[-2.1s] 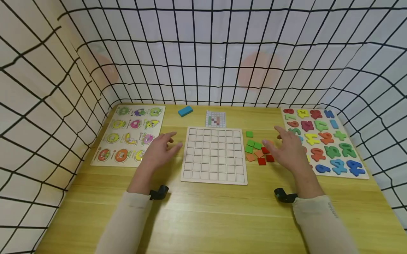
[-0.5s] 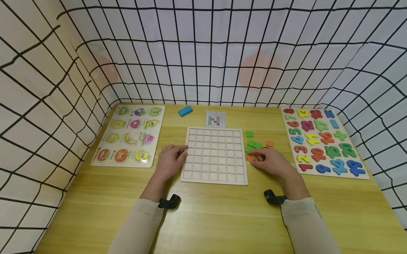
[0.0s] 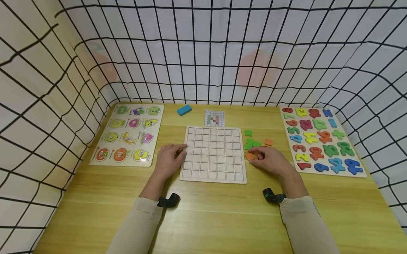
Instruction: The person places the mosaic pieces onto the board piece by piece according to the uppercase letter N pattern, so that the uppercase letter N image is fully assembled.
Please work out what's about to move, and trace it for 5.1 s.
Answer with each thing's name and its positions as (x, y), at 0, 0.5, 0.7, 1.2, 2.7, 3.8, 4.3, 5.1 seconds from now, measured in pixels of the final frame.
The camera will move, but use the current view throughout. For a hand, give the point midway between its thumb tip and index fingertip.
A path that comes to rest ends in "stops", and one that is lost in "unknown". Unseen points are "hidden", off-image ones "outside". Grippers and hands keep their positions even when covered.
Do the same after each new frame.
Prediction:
orange square tile: (250, 157) (250, 157) (250, 157) (249, 158) (232, 147) (222, 144) stops
right hand: (252, 157) (253, 156) (253, 157) (252, 158) (234, 149) (225, 144) (224, 144) (239, 142)

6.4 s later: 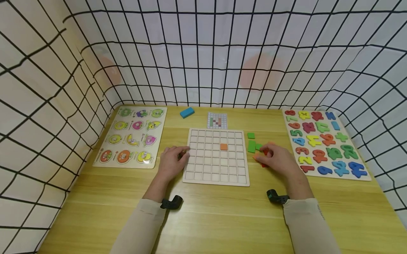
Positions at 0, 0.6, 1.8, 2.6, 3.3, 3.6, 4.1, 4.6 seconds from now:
orange square tile: (258, 155) (258, 157) (258, 156) (247, 153) (229, 153) (224, 154) stops
right hand: (260, 153) (259, 158) (261, 157) (249, 154) (231, 154) (227, 154) stops

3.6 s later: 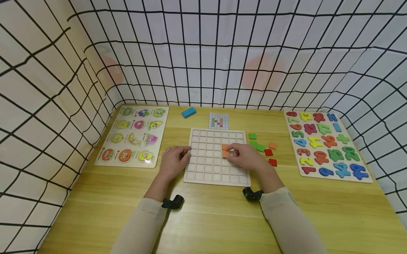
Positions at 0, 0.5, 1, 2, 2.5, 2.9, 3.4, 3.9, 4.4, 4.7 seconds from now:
right hand: (229, 154) (229, 154) (228, 154) (244, 155) (262, 154) (275, 148) stops

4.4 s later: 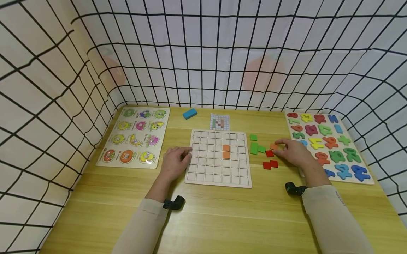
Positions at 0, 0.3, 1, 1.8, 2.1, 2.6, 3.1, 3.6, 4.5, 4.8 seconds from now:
orange square tile: (274, 147) (274, 147) (274, 146) (258, 148) (248, 151) (235, 155) (228, 161) stops
right hand: (276, 147) (276, 147) (276, 147) (260, 149) (251, 152) (237, 157) (230, 162) (230, 163) (229, 163) (236, 161)

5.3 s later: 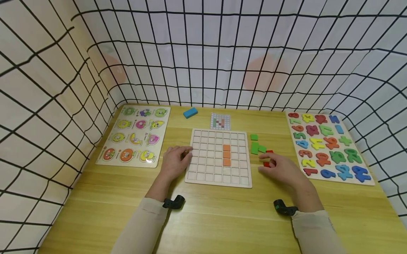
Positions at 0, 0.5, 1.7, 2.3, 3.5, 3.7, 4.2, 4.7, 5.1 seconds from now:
red square tile: (266, 164) (266, 164) (267, 166) (267, 165) (244, 165) (237, 165) (228, 166) (227, 170) (227, 170)
right hand: (260, 162) (270, 164) (269, 164) (269, 165) (246, 167) (240, 167) (231, 168) (230, 172) (230, 172)

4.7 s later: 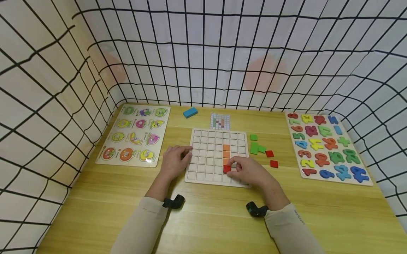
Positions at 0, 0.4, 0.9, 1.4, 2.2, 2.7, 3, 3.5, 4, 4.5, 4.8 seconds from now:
red square tile: (274, 164) (274, 164) (274, 164) (274, 164) (274, 164) (274, 164) (274, 164) (274, 164) (274, 164) (266, 162) (253, 160)
right hand: (230, 171) (230, 172) (229, 171) (232, 170) (259, 160) (274, 162) (276, 164) (275, 164) (275, 164) (267, 162) (255, 161)

